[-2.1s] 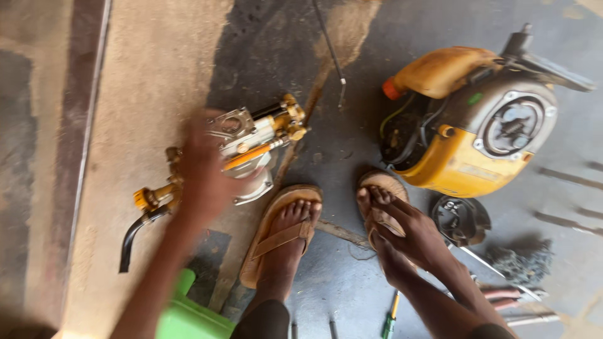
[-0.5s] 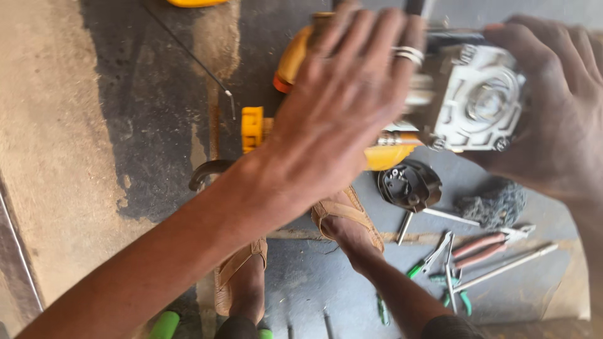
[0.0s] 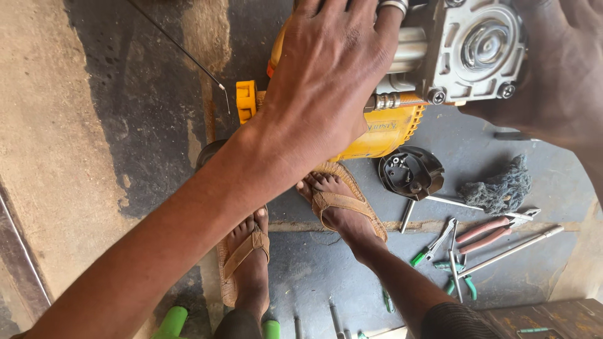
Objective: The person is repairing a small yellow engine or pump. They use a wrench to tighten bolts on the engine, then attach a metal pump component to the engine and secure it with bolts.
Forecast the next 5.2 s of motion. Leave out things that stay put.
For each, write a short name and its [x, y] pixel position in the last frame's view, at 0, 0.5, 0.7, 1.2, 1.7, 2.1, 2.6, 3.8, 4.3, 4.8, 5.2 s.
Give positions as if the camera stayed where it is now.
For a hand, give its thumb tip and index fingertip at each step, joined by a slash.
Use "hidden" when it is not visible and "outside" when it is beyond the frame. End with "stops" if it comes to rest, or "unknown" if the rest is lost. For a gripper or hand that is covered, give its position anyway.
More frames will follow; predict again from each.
metal pump assembly with brass fittings: [410, 52] [404, 42] [395, 48] [396, 44] [397, 42] [395, 50] [397, 47] [399, 45] [397, 47] [398, 45] [401, 46]
left hand: [345, 77]/outside [345, 71]/outside [359, 80]/outside [357, 81]/outside [348, 78]/outside [352, 78]/outside [354, 86]/outside [342, 82]/outside stops

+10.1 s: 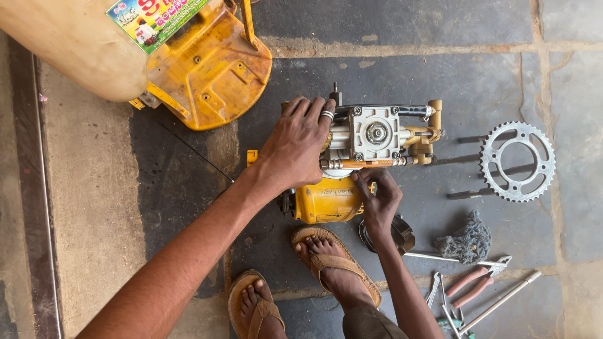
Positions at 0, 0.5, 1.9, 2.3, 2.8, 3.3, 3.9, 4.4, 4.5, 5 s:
left hand: [311, 160]/[327, 102] [312, 163]/[327, 101] [310, 162]/[326, 103] [310, 163]/[327, 102] [311, 162]/[328, 101] [312, 164]/[329, 101] [313, 163]/[329, 100] [314, 157]/[327, 98] [317, 168]/[324, 96] [319, 169]/[330, 96]

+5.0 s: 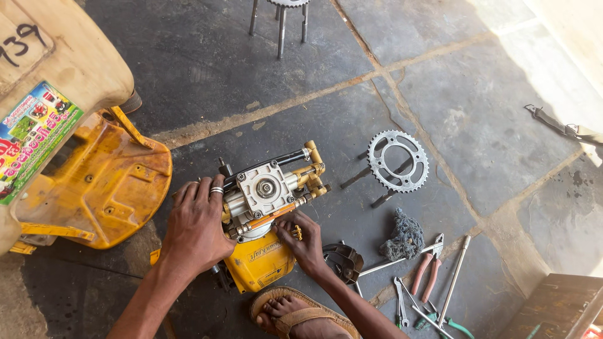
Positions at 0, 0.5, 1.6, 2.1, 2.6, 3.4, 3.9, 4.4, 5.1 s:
small steel bolt: hidden hidden hidden [297, 258] [248, 242] hidden hidden hidden hidden
left hand: [235, 240]/[217, 174] [240, 241]/[220, 175] [229, 236]/[221, 177] [224, 239]/[223, 175] [222, 240]/[222, 179] [226, 244]/[222, 180] stops
right hand: [275, 230]/[279, 226] [276, 230]/[277, 223] [326, 269]/[324, 261] [304, 265]/[302, 255] [256, 250]/[252, 237] [253, 250]/[245, 241] [252, 248]/[247, 242] [244, 248]/[245, 243] [249, 248]/[247, 238]

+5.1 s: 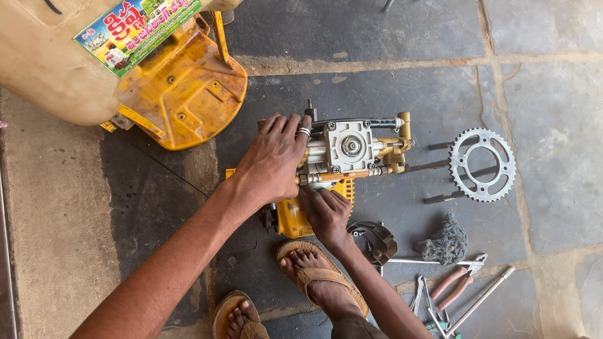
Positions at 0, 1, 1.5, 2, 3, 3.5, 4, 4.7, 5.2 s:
left hand: [287, 186]/[303, 120] [309, 202]/[298, 194] [298, 193]/[295, 188] [297, 193]/[294, 188] [303, 197]/[289, 186] [300, 195]/[291, 192] [297, 192]/[292, 188] stops
right hand: [304, 195]/[306, 186] [331, 133]/[331, 120] [326, 136]/[329, 122] [325, 135]/[328, 121] [324, 135]/[328, 122] [325, 135]/[328, 121] [327, 135]/[331, 122] [325, 131]/[327, 118] [332, 135]/[331, 121]

